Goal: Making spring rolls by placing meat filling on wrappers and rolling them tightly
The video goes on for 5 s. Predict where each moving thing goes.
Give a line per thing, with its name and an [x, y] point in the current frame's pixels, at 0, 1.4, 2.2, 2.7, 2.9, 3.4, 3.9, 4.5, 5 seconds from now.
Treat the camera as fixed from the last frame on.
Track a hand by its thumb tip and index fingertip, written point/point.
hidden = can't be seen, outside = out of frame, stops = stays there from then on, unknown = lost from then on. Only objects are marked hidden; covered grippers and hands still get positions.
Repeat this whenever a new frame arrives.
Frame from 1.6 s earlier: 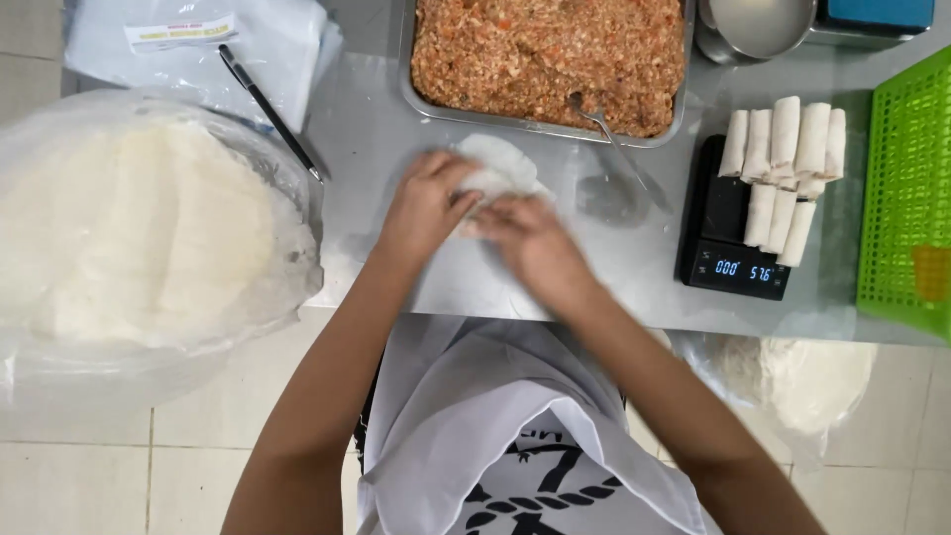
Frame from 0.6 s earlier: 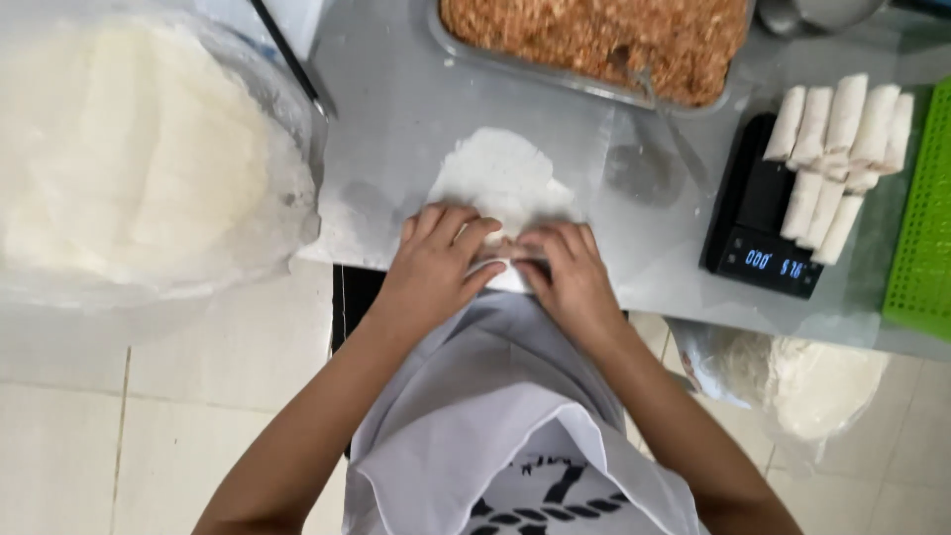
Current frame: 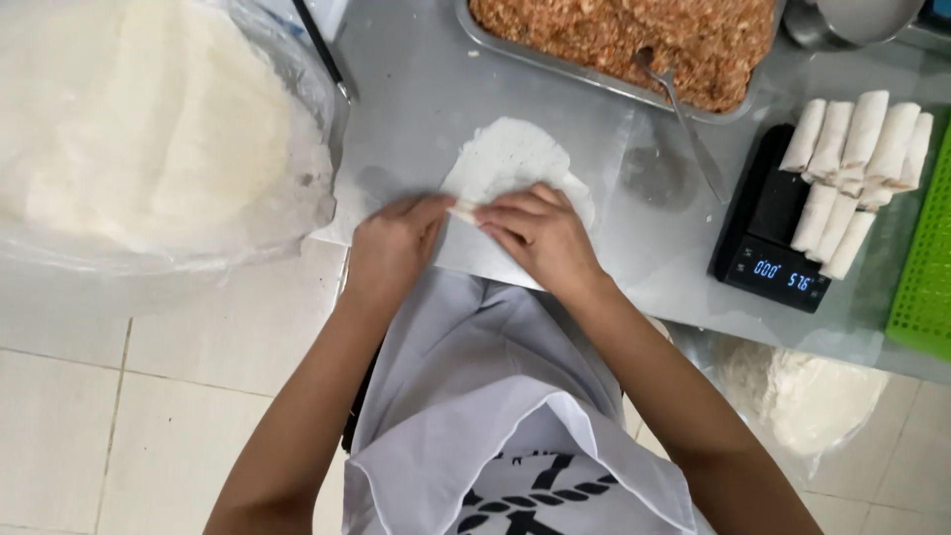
spring roll (white wrapper with filling): [513, 181] [526, 171] [539, 220] [535, 223] [537, 213] [540, 202] [546, 205] [560, 198] [657, 281]
left hand: [449, 230]/[459, 219] [544, 239]/[557, 195] [540, 269]/[550, 256] [536, 264]/[541, 245] [531, 250]/[529, 243] [530, 218]/[527, 211] [528, 213]/[534, 197] [550, 207]/[560, 183] [342, 182]/[329, 146]
right hand: [483, 234]/[473, 218] [536, 235]/[570, 170] [554, 267]/[542, 188] [536, 275]/[542, 245] [544, 251]/[543, 240] [550, 218]/[550, 207] [555, 226]/[557, 203] [575, 225]/[567, 192] [661, 299]/[672, 281]

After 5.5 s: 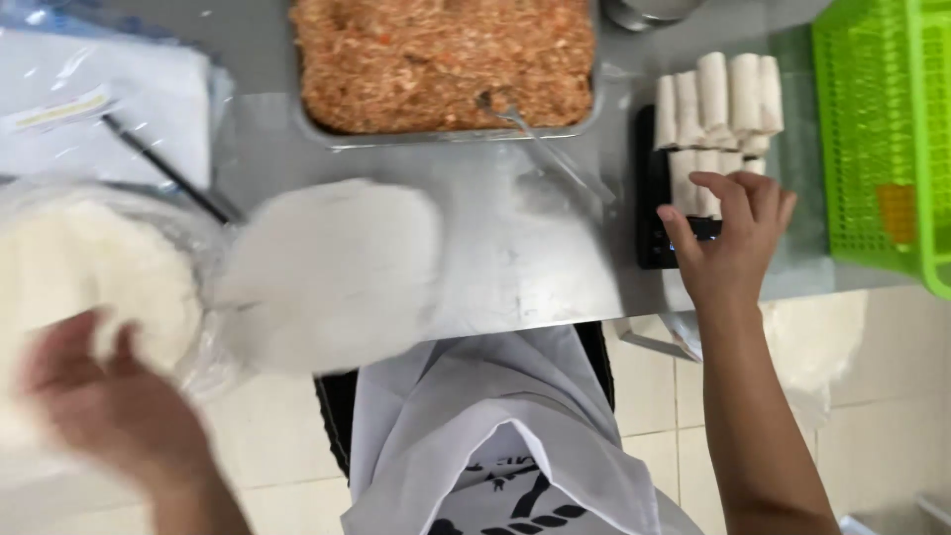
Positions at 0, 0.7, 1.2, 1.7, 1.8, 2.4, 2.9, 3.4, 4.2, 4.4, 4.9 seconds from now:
spring roll (white wrapper with filling): [330, 275] [448, 216] [429, 225] [423, 214] [423, 214] [419, 230] [426, 208] [419, 225] [448, 221] [436, 220] [440, 220]
metal fork: [550, 149] [506, 101] [493, 110] [462, 239] [460, 239] [469, 239] [543, 169] stops
left hand: [105, 361]/[99, 328] [440, 232]/[441, 204] [419, 245]/[417, 212] [427, 304]/[421, 284] [424, 301]/[418, 285] [430, 314]/[427, 313] [426, 259]/[432, 245] [387, 274]/[384, 266] [447, 267]/[469, 266] [433, 272]/[446, 232] [449, 278]/[466, 265]
right hand: [654, 206]/[688, 173] [546, 124]/[528, 106] [546, 115]/[511, 110] [516, 265]/[482, 246] [517, 269]/[481, 250] [538, 248]/[504, 237] [442, 270]/[435, 257] [447, 276]/[446, 268] [504, 268]/[501, 261] [451, 279]/[443, 262] [577, 156]/[580, 113]

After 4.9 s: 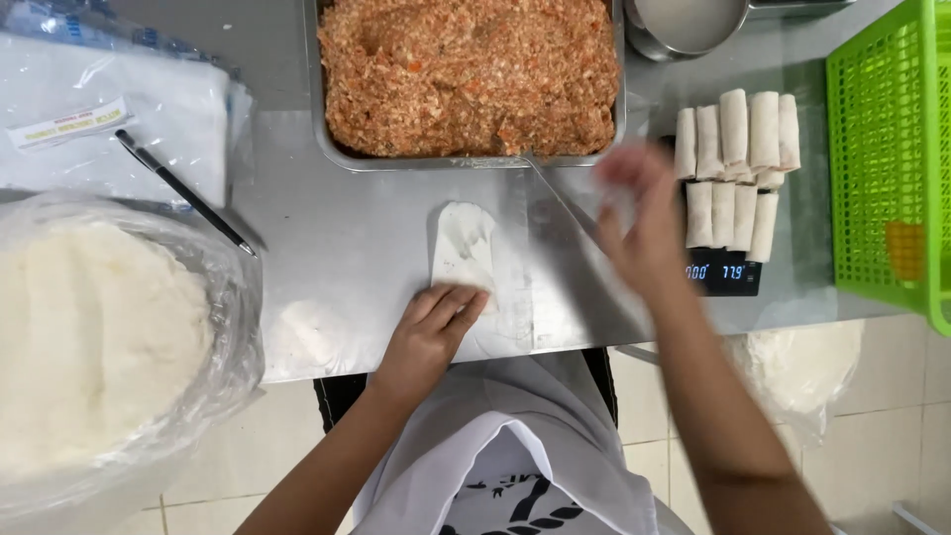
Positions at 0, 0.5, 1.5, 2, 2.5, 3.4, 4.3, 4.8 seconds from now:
spring roll (white wrapper with filling): [464, 253] [447, 296] [451, 280] [450, 279] [460, 268] [676, 206] [684, 213] [684, 213]
left hand: [469, 308]/[487, 296] [460, 340]/[474, 333] [447, 311]/[446, 302] [444, 296]/[449, 287] [437, 272]/[444, 263] [501, 323]/[508, 316] [153, 331]/[142, 320] unknown
right hand: [604, 196]/[610, 156] [500, 325]/[465, 256] [461, 326]/[458, 307] [460, 298]/[461, 284] [485, 268]/[469, 259] [669, 226]/[693, 199] [617, 312]/[609, 303] [517, 353]/[495, 343]

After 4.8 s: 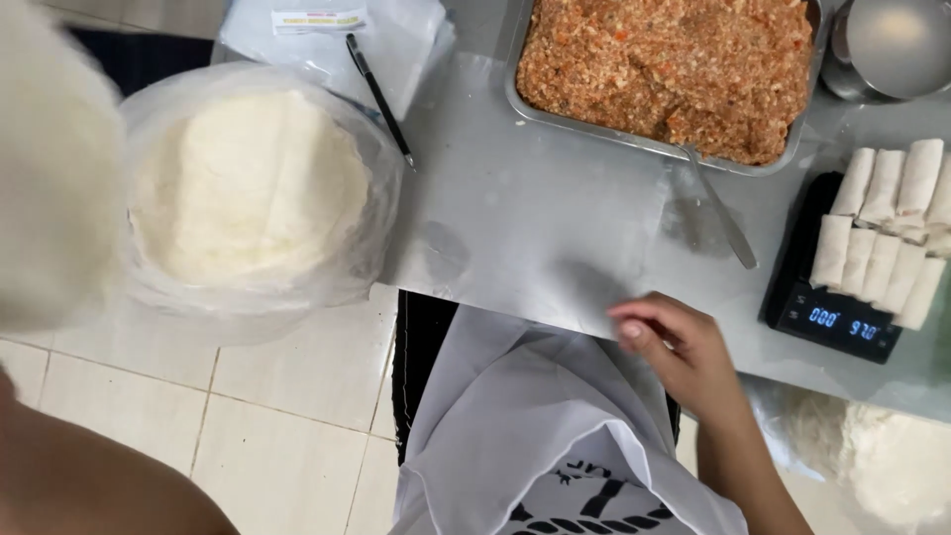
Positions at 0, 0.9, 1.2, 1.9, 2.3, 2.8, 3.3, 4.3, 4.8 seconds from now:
spring roll (white wrapper with filling): hidden [574, 241] [569, 246] [579, 274] [553, 258] [562, 241] [566, 255] [574, 255] [598, 224]
metal fork: [718, 205] [718, 205] [718, 205] [718, 205] [718, 205] [718, 205] [718, 205] [708, 183] [737, 149]
right hand: [629, 321]/[608, 307] [616, 309]/[632, 262] [613, 295]/[620, 272] [620, 252]/[617, 251] [617, 235]/[619, 262] [614, 298]/[618, 273] [606, 295]/[619, 261] [712, 211]/[731, 184] [777, 178]/[751, 162]

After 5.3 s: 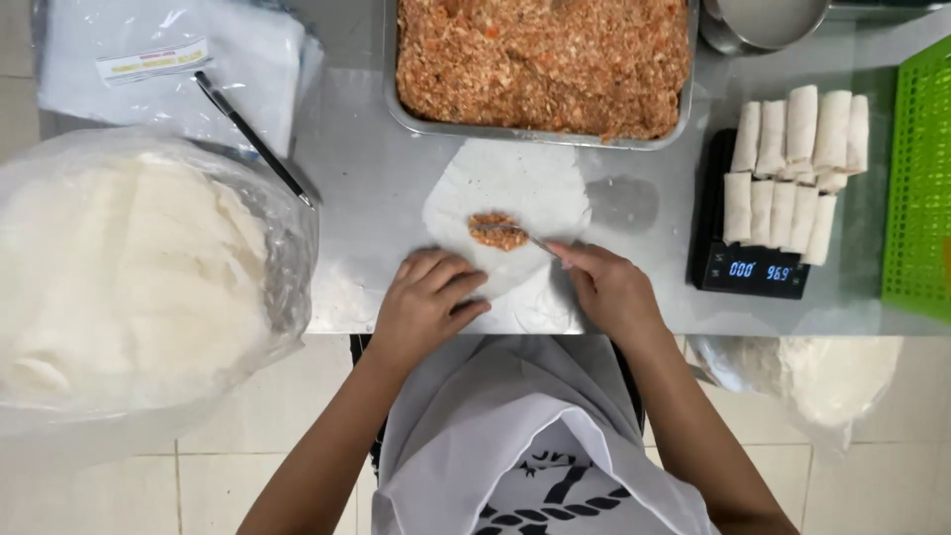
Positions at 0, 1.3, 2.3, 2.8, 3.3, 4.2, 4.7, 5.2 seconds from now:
spring roll (white wrapper with filling): [505, 215] [501, 199] [520, 210] [515, 200] [512, 224] [499, 264] [501, 260] [496, 245]
metal fork: [535, 239] [626, 185] stops
left hand: [487, 296]/[485, 274] [495, 265]/[489, 246] [503, 264]/[514, 263] [501, 245]/[520, 196] [502, 270]/[524, 256] [508, 309]/[515, 288] [494, 281]/[491, 274] [486, 283]/[485, 266]
right hand: [576, 265]/[556, 250] [499, 263]/[495, 251] [504, 264]/[505, 194] [526, 254]/[523, 228] [761, 55]/[777, 13] [512, 291]/[505, 229] [506, 300]/[503, 277] [513, 283]/[516, 253]

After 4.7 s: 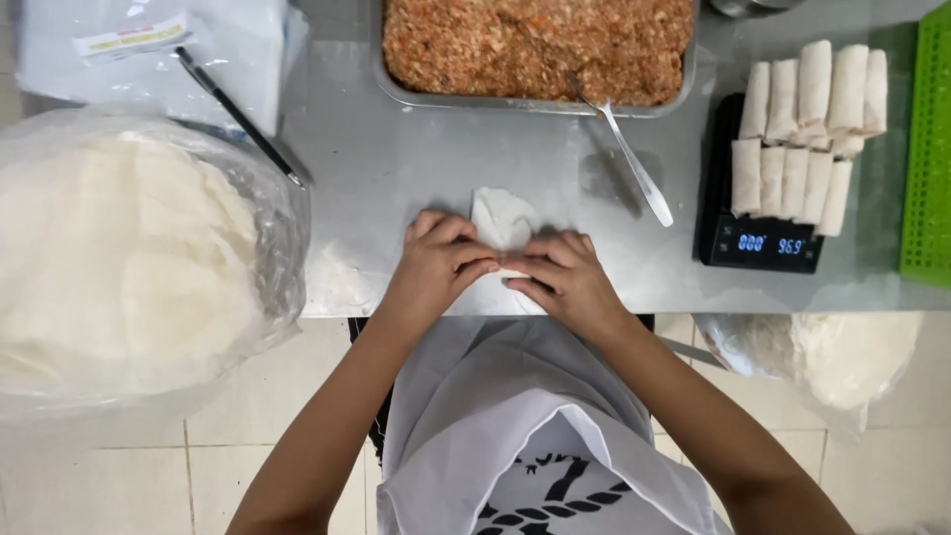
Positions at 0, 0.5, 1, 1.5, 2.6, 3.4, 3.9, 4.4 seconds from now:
spring roll (white wrapper with filling): [504, 238] [498, 222] [494, 221] [500, 220] [505, 203] [722, 236] [777, 160] [777, 160]
round white wrapper sheet: hidden hidden hidden hidden hidden [171, 222] [321, 239] [435, 220]
left hand: [496, 260]/[494, 252] [489, 261]/[487, 243] [485, 239]/[483, 233] [486, 234]/[482, 231] [486, 206]/[493, 195] [234, 267]/[197, 256] [176, 339]/[169, 336] [528, 227]/[500, 213]
right hand: [509, 279]/[506, 256] [516, 261]/[519, 230] [517, 243]/[512, 226] [514, 246]/[507, 220] [520, 206]/[516, 188] [718, 270]/[732, 259] [745, 223]/[726, 206] [828, 202]/[830, 180]

